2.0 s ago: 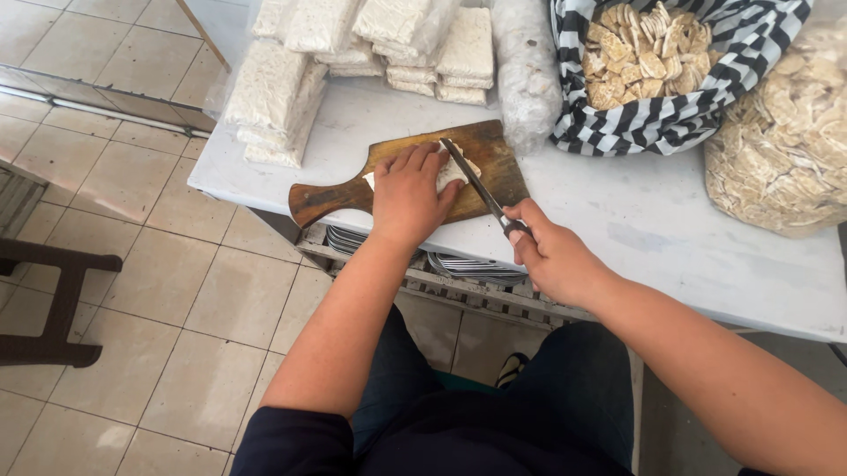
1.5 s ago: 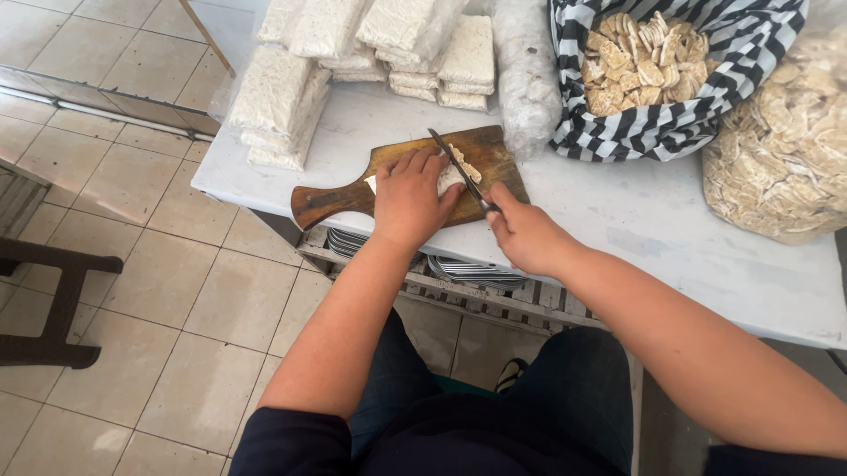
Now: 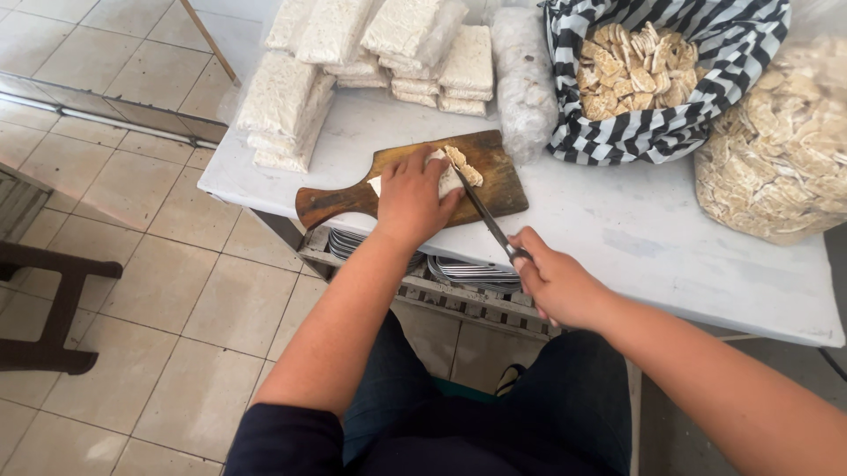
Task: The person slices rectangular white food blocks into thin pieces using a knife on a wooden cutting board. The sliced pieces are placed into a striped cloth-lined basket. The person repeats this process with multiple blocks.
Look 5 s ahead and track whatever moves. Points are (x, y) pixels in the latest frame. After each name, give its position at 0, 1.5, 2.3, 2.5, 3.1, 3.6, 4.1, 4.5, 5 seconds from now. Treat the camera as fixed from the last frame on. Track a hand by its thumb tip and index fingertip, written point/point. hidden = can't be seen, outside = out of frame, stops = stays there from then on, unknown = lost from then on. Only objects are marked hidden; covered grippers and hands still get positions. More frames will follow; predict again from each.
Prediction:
kitchen knife: (491, 222) (493, 218) (486, 202) (471, 186) (482, 198) (485, 204) (489, 217) (488, 201) (481, 204)
right hand: (517, 265)/(506, 248) (520, 258)/(511, 242) (509, 239)/(501, 222) (490, 221)/(484, 208) (503, 230)/(496, 214) (506, 241)/(497, 224) (512, 252)/(505, 238) (510, 237)/(503, 219) (500, 239)/(492, 224)

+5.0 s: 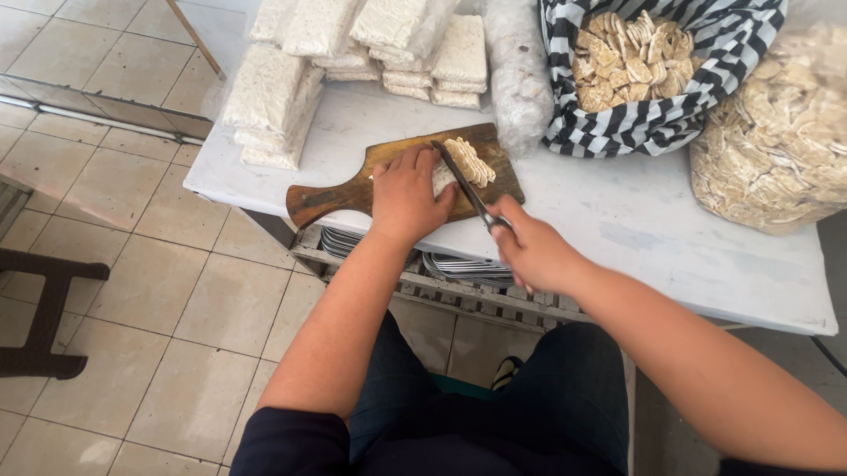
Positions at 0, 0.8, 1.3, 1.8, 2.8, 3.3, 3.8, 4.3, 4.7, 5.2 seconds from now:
kitchen knife: (475, 197) (484, 191) (475, 195) (486, 211) (486, 214) (484, 204) (486, 210) (491, 181) stops
white tempeh block: (420, 176) (421, 179) (425, 181) (425, 181) (425, 180) (424, 181) (422, 176) (435, 166) stops
left hand: (450, 188)/(435, 158) (452, 194)/(436, 154) (454, 193)/(439, 155) (457, 193)/(438, 155) (454, 190)/(438, 157) (452, 190)/(436, 156) (451, 186)/(435, 153) (458, 176)/(437, 140) (458, 177)/(440, 143) (461, 186)/(444, 150)
right hand: (495, 233)/(486, 217) (505, 229)/(497, 209) (496, 229)/(486, 212) (508, 248)/(499, 230) (511, 249)/(502, 231) (508, 243)/(500, 224) (513, 247)/(502, 229) (513, 209)/(513, 195) (514, 214)/(510, 199) (521, 219)/(514, 199)

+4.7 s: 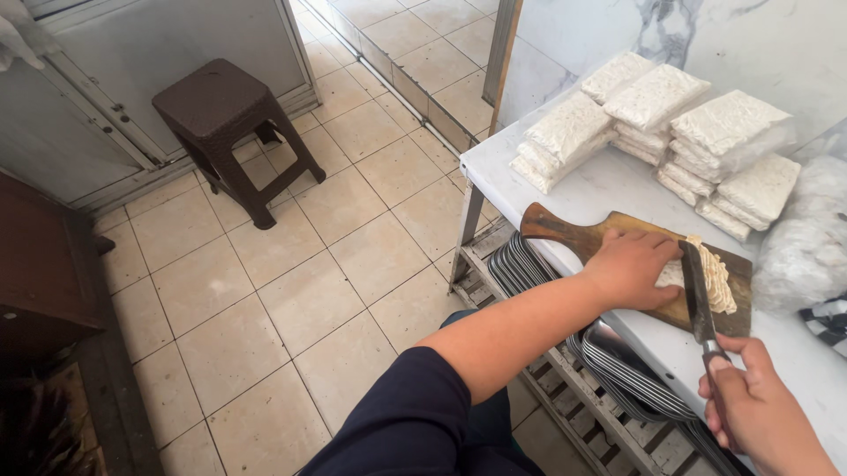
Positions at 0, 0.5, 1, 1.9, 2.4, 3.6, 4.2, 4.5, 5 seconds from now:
kitchen knife: (700, 312) (717, 313) (691, 316) (708, 315) (698, 347) (695, 326) (697, 321) (703, 332) (692, 335)
left hand: (673, 292)/(675, 253) (671, 301)/(675, 261) (668, 297)/(676, 261) (682, 307)/(691, 262) (655, 293)/(668, 250) (669, 301)/(677, 264) (667, 299)/(677, 262) stops
right hand: (711, 363)/(712, 346) (728, 371)/(728, 349) (699, 363)/(693, 342) (717, 352)/(719, 338) (713, 401)/(706, 382) (699, 375)/(694, 352) (701, 369)/(698, 350) (706, 385)/(705, 362) (697, 375)/(691, 358)

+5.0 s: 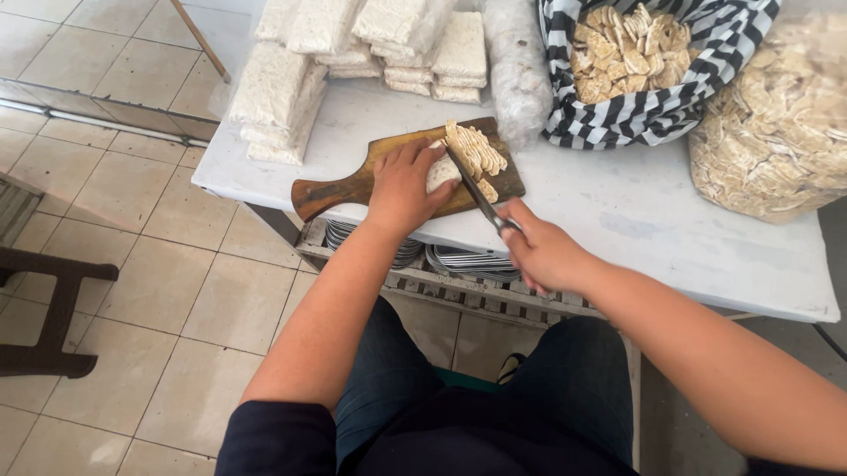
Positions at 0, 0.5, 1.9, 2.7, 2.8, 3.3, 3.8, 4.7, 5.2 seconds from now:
kitchen knife: (483, 202) (482, 199) (480, 199) (484, 190) (481, 194) (461, 182) (478, 188) (482, 194) (467, 189)
right hand: (503, 232)/(495, 220) (506, 238)/(499, 220) (503, 239)/(494, 219) (503, 227)/(496, 211) (506, 230)/(497, 212) (482, 219)/(476, 204) (498, 221)/(491, 204) (503, 230)/(497, 216) (487, 222)/(481, 208)

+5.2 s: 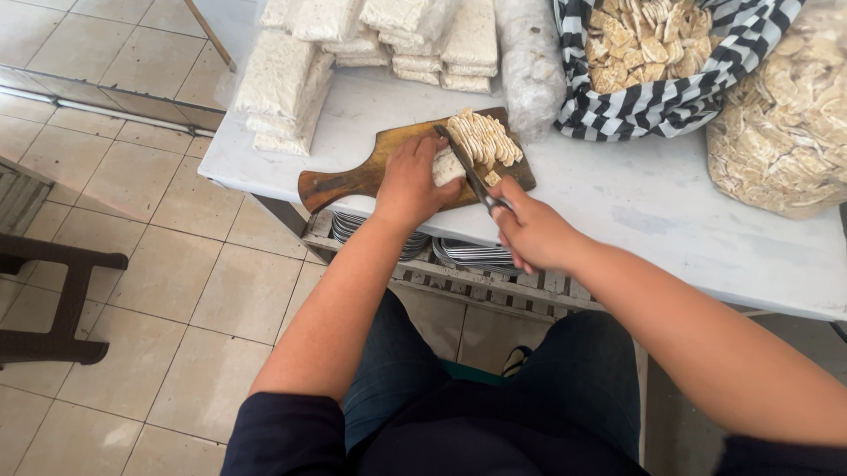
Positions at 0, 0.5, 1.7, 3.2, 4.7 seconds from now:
kitchen knife: (475, 181) (483, 177) (493, 193) (471, 178) (518, 229)
right hand: (495, 215)/(488, 201) (509, 209)/(501, 195) (521, 231)/(510, 211) (494, 211)/(486, 197) (547, 261)/(535, 249)

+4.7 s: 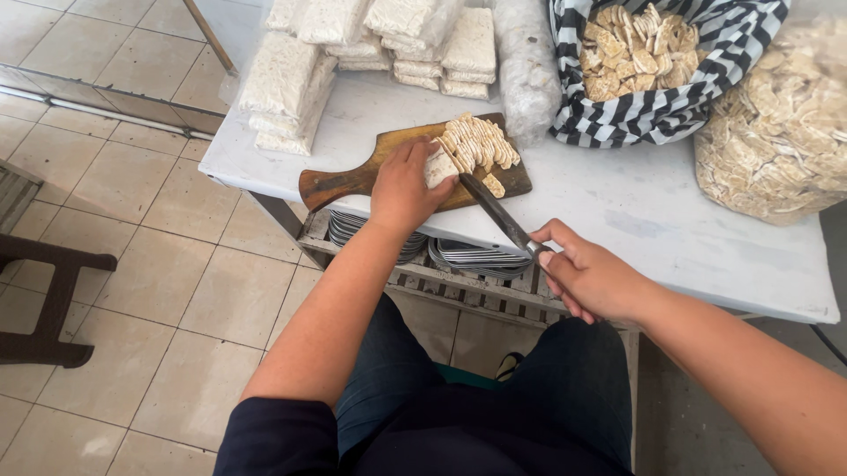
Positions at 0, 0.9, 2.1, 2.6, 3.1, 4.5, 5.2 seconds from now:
kitchen knife: (511, 226) (489, 213) (507, 229) (474, 190) (500, 230) (480, 199) (490, 228)
right hand: (539, 257)/(527, 246) (515, 242)/(503, 227) (533, 262)/(522, 250) (495, 224)/(488, 211) (527, 262)/(517, 250) (504, 235)/(496, 217) (518, 260)/(507, 248)

